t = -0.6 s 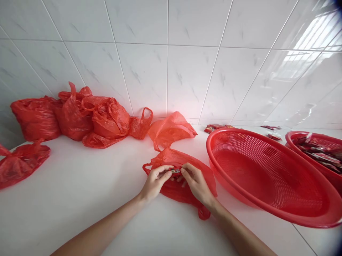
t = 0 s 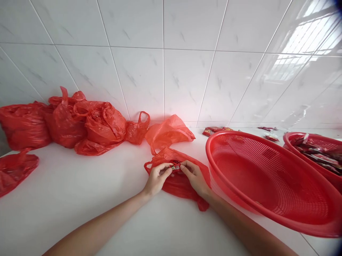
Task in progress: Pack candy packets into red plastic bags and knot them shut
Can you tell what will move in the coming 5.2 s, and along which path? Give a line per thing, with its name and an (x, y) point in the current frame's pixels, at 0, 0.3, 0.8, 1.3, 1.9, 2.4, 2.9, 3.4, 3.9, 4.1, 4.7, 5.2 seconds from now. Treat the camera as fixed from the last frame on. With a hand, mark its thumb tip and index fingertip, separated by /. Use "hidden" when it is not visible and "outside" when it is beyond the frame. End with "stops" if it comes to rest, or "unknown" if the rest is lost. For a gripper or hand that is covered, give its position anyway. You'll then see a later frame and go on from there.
small red and white wrapped candy: (176, 168) (175, 170) (177, 171) (176, 171) (176, 172) (178, 175) stops
left hand: (174, 169)/(176, 166) (172, 170)/(173, 167) (173, 170)/(175, 170) (173, 170)/(175, 175) (172, 171)/(175, 176) (176, 176)/(177, 174) (177, 178)/(179, 176) (175, 177)/(179, 175) (175, 175)/(178, 174) (175, 176)/(179, 177) stops
right hand: (181, 165)/(181, 171) (181, 168)/(180, 174) (183, 169)/(181, 175) (183, 169)/(182, 176) (178, 176)/(179, 181) (177, 178)/(184, 186) (179, 177)/(179, 178) (181, 175)/(181, 179) (180, 176)/(181, 176) (180, 176)/(180, 177) (179, 177)/(181, 180) (179, 178)/(182, 181)

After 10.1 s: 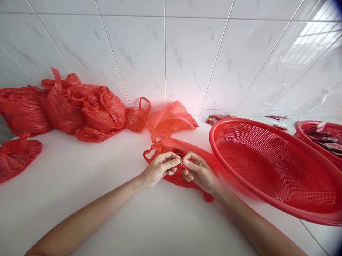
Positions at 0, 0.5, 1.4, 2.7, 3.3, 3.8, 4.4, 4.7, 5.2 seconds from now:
left hand: (181, 160)/(180, 164) (183, 163)/(183, 176) (182, 161)/(182, 174) (182, 170)/(176, 179) (180, 163)/(182, 165) (180, 167)/(182, 168) (177, 160)/(184, 157) (175, 158)/(181, 156) (179, 165)/(180, 153)
right hand: (184, 160)/(188, 164) (184, 161)/(186, 167) (184, 159)/(183, 174) (183, 167)/(182, 175) (181, 167)/(184, 173) (184, 166)/(188, 170) (185, 164)/(187, 163) (185, 165)/(186, 159) (185, 163)/(188, 158)

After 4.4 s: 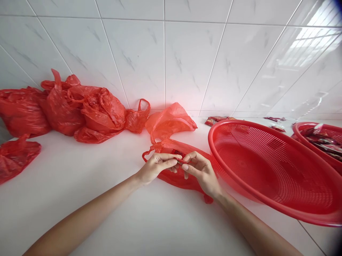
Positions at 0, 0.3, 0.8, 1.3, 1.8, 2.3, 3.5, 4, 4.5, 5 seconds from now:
small red and white wrapped candy: (180, 161) (179, 160) (180, 160) (180, 160) (178, 159) (173, 164) hidden hidden hidden (162, 167)
dark maroon candy packet: (178, 153) (178, 153) (178, 153) (178, 153) (178, 153) (178, 153) (185, 154) (188, 160) (188, 140) (187, 129)
left hand: (176, 162)/(183, 158) (174, 159)/(180, 157) (177, 166)/(179, 155) (177, 163)/(178, 156) (174, 161)/(177, 154) (170, 162)/(176, 159) (175, 153)/(182, 151) (188, 169)/(192, 160) (190, 157)/(192, 147) (181, 134)/(192, 138)
right hand: (184, 165)/(186, 164) (183, 166)/(185, 160) (184, 164)/(187, 159) (185, 163)/(186, 160) (184, 161)/(185, 160) (185, 162)/(185, 160) (188, 159)/(185, 154) (198, 157)/(196, 159) (194, 126)/(197, 140) (195, 118)/(194, 133)

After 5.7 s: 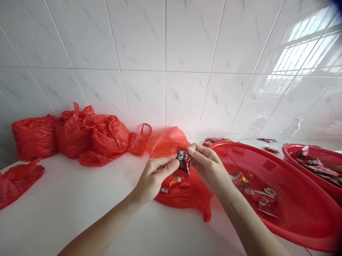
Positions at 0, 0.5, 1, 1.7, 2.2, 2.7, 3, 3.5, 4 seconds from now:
open red plastic bag: (184, 191) (184, 191) (184, 191) (184, 191) (179, 180) (179, 171) (167, 161) (174, 169) (176, 173)
dark maroon candy packet: (183, 160) (183, 161) (184, 161) (176, 174) (166, 184) stops
left hand: (180, 161)/(188, 170) (180, 161)/(190, 167) (181, 162)/(188, 172) (172, 160)/(174, 156) (158, 179)/(160, 176) (152, 169)/(150, 168) (141, 148)/(136, 151) (153, 153)/(155, 148) (165, 172)/(154, 181)
right hand: (190, 147)/(192, 160) (189, 149)/(190, 160) (190, 149)/(190, 160) (183, 165)/(184, 174) (179, 198)/(172, 190) (187, 196)/(183, 177) (193, 167)/(188, 158) (177, 189)/(194, 201) (178, 180)/(192, 189)

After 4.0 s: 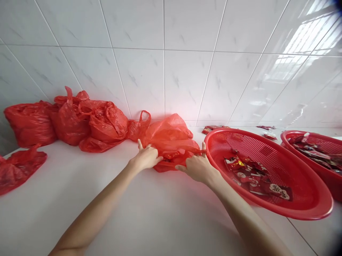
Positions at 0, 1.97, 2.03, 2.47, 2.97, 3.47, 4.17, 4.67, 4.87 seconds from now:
open red plastic bag: (175, 158) (177, 160) (177, 160) (174, 169) (171, 171) stops
red and gold candy packet with wedding couple: (234, 163) (231, 158) (232, 149) (181, 147) (172, 166) (174, 158) (178, 161) (173, 161) (172, 166)
left hand: (164, 157)/(154, 165) (149, 158)/(150, 146) (151, 160)/(153, 148) (155, 159)/(161, 148) (163, 157)/(165, 147) (173, 161)/(177, 153) (173, 155)/(172, 159) (169, 149)/(166, 158) (170, 151)/(169, 159)
right hand: (177, 164)/(190, 172) (226, 160)/(223, 158) (226, 153)/(222, 150) (185, 148)/(183, 136) (176, 162)/(169, 152) (178, 158)/(178, 151) (184, 154)/(183, 165) (180, 164)/(180, 169) (178, 175)/(174, 176)

